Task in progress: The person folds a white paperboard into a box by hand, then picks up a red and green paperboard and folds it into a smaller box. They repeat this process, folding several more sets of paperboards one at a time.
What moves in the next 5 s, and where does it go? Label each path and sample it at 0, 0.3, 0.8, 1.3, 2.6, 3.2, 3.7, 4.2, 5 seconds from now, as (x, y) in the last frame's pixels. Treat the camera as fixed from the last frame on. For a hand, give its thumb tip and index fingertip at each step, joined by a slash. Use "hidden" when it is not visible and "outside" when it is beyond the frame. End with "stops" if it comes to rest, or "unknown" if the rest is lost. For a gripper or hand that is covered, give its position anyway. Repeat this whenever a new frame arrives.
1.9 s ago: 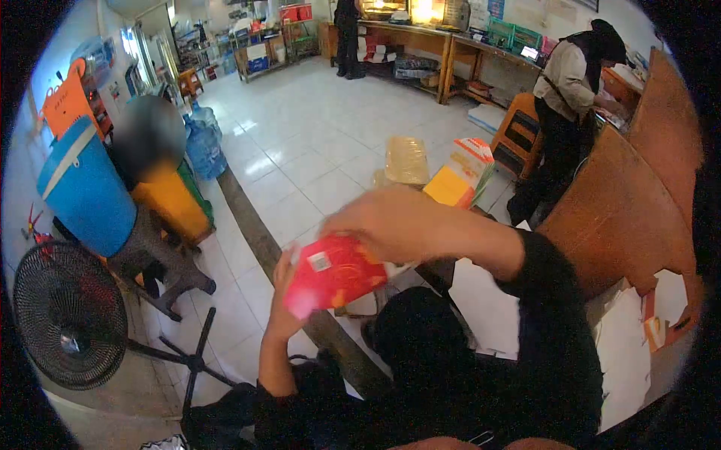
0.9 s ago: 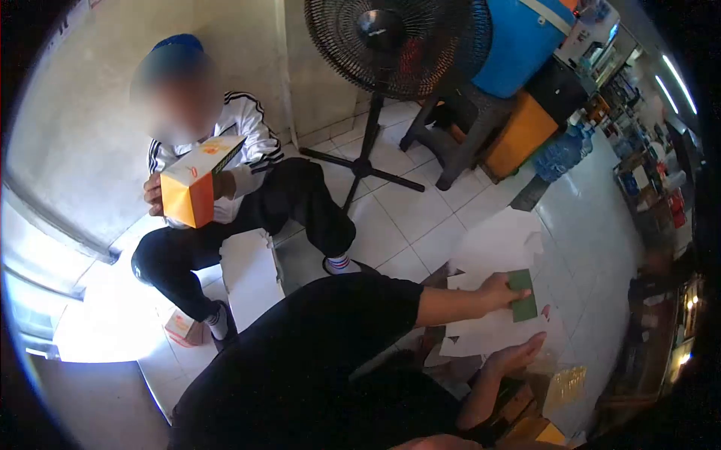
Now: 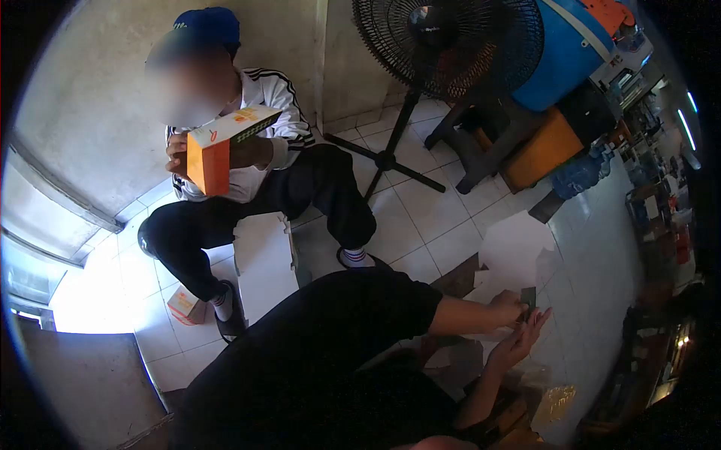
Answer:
red and green paperboard box: (516, 276) (519, 279) (486, 327) (487, 331) (516, 315) (506, 351) (510, 350) (488, 352) (490, 350)
left hand: (525, 305)/(527, 308) (533, 306)/(534, 307) (518, 317)/(526, 314) (522, 328)/(532, 322) (534, 283)/(533, 250) (505, 350)/(499, 342) (510, 343)/(504, 343) (498, 340)/(499, 338) (499, 348)/(503, 343)
right hand: (527, 326)/(539, 308) (527, 319)/(542, 307) (533, 330)/(529, 320) (525, 333)/(531, 328) (527, 333)/(540, 330) (531, 337)/(525, 323) (551, 352)/(548, 345) (509, 347)/(515, 336) (509, 339)/(512, 333)

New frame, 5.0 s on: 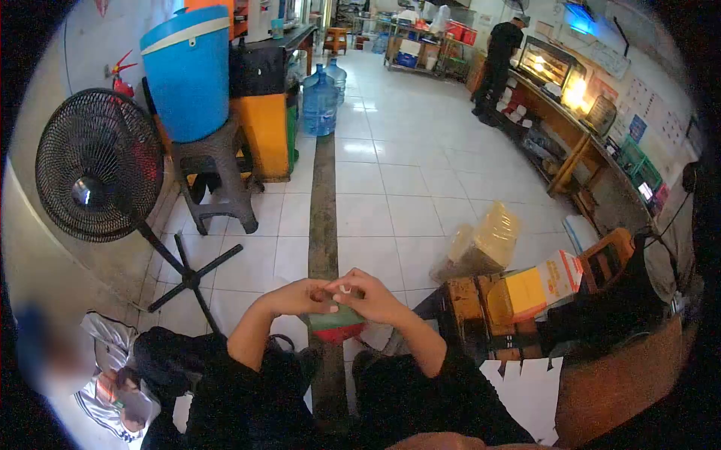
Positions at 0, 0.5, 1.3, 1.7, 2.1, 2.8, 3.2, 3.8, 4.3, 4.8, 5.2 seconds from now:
red and green paperboard box: (337, 322) (342, 312) (321, 263) (329, 254) (321, 268) (327, 250) (329, 299) (376, 311) (365, 326) (382, 322) (382, 322)
left hand: (338, 313)/(343, 303) (337, 302)/(337, 291) (308, 246)/(318, 245) (312, 246)/(319, 247) (317, 251)/(324, 255) (329, 256)/(342, 265) (313, 245)/(331, 267) (308, 253)/(310, 256) (321, 294)/(317, 289) (328, 312)/(326, 300) (353, 324)/(355, 311)
right hand: (337, 299)/(335, 292) (342, 283)/(349, 283) (332, 292)/(336, 275) (356, 266)/(359, 259) (340, 288)/(337, 283) (342, 281)/(349, 274) (352, 277)/(352, 260) (354, 331)/(362, 322) (356, 324)/(362, 316) (472, 343)/(487, 335) (459, 398)/(487, 366)

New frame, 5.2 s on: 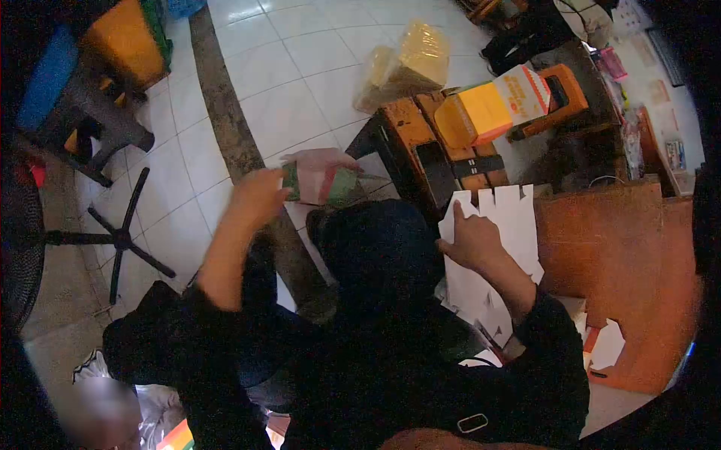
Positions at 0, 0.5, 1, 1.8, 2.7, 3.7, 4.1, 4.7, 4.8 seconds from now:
red and green paperboard box: (321, 178) (317, 174) (306, 157) (307, 152) hidden (189, 163) stops
red and green paperboard box: (493, 256) (493, 256) (499, 218) (561, 270) (158, 147) (148, 117) (143, 115) (198, 147) (198, 150)
left hand: (286, 192)/(283, 176) (324, 208)/(330, 185) (304, 188)/(296, 155) (313, 137)/(292, 106) (162, 150)/(175, 147) (202, 116)/(209, 113) (217, 112)/(224, 100) (206, 128)/(212, 95) (213, 128)/(217, 92)
right hand: (442, 245)/(462, 200) (450, 247)/(464, 206) (471, 231)/(466, 214) (537, 229)/(539, 212) (185, 195)/(145, 144) (239, 132)/(215, 107) (232, 132)/(222, 90) (248, 120)/(239, 107) (247, 135)/(241, 116)

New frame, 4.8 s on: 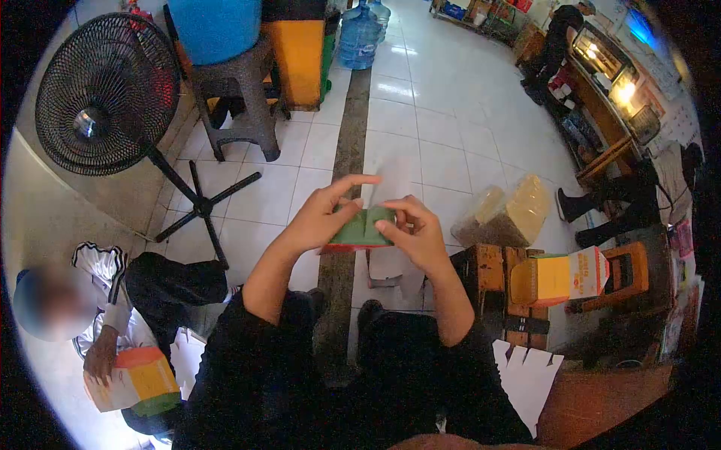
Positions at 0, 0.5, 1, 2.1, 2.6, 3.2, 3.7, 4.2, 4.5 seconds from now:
red and green paperboard box: (366, 225) (343, 254) (368, 180) (371, 243) (359, 245) (361, 215) (359, 216) (376, 210) (367, 196)
left hand: (363, 204)/(378, 180) (365, 212)/(379, 183) (315, 165)/(310, 161) (366, 234)/(363, 238) (371, 253)/(372, 238) (339, 179)/(345, 182) (330, 178)/(336, 180) (339, 178)/(343, 179) (375, 196)/(372, 207)
right hand: (381, 222)/(383, 206) (363, 234)/(363, 220) (417, 193)/(417, 195) (388, 212)/(395, 206) (361, 232)/(370, 215) (368, 236)/(370, 216) (364, 236)/(365, 210) (403, 212)/(407, 202) (392, 213)/(399, 201)

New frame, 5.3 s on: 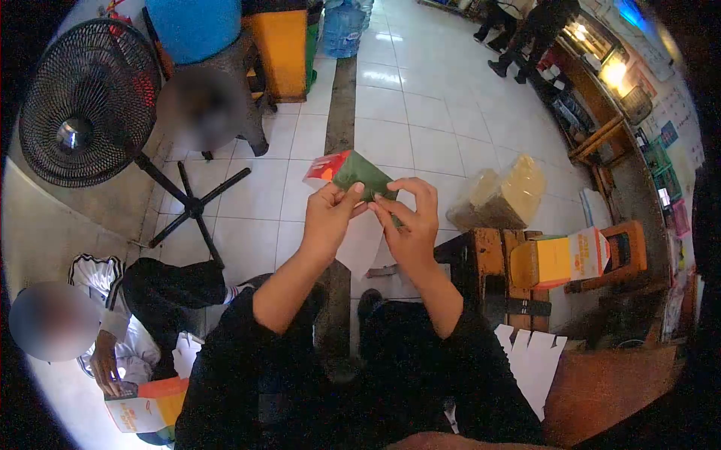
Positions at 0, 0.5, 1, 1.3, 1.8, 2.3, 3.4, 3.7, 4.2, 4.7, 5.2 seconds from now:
red and green paperboard box: (358, 191) (359, 192) (366, 212) (343, 257) (396, 230) (383, 240) (391, 249) (396, 241) (392, 232) (394, 233) (360, 211)
red and green paperboard box: (530, 366) (530, 366) (530, 366) (530, 366) (530, 366) (530, 366) (530, 366) (530, 366) (521, 383) (516, 397) (588, 395)
left hand: (360, 184)/(363, 188) (373, 191)/(374, 199) (352, 166)/(352, 176) (339, 182)/(336, 177) (324, 162)/(335, 166) (277, 303)/(282, 284) (396, 301)/(409, 296) (382, 258)/(398, 250) (376, 260)/(388, 250) (392, 268)/(403, 256) (439, 269)/(451, 238)
right hand: (378, 208)/(382, 198) (376, 207)/(385, 196) (371, 202)/(390, 168) (356, 251)/(348, 225) (371, 240)/(384, 232) (349, 245)/(359, 241) (461, 384)/(501, 346) (466, 380)/(499, 343) (487, 388)/(505, 359) (510, 387)/(516, 386) (602, 339)/(607, 329)

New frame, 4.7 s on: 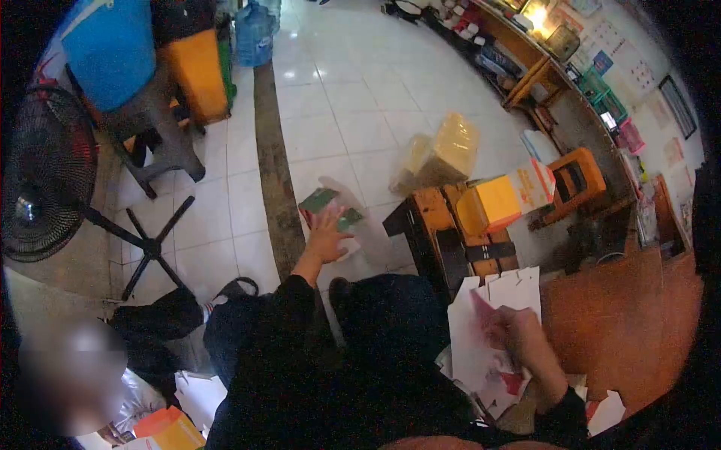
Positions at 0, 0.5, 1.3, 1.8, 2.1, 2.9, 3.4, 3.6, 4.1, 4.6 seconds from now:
red and green paperboard box: (336, 216) (275, 195) (275, 195) (275, 195) (275, 195) hidden hidden hidden hidden hidden
red and green paperboard box: (505, 337) (575, 314) (265, 180) (244, 155) (246, 158) (246, 161) (247, 163) (253, 162) (254, 167) (267, 163)
left hand: (345, 251)/(353, 236) (374, 232)/(380, 202) (219, 175)/(234, 175) (272, 162)/(273, 156) (267, 171)/(268, 163) (267, 172)/(262, 164) (268, 177)/(264, 170) (271, 176)/(267, 170) (270, 178)/(269, 169) (289, 187)/(292, 177)
right hand: (493, 329)/(499, 326) (564, 255)/(566, 244) (258, 253)/(229, 203) (298, 190)/(294, 161) (299, 203)/(288, 181) (295, 204)/(284, 186) (292, 205)/(280, 195) (292, 204)/(280, 193) (292, 203)/(280, 190) (296, 198)/(301, 158)

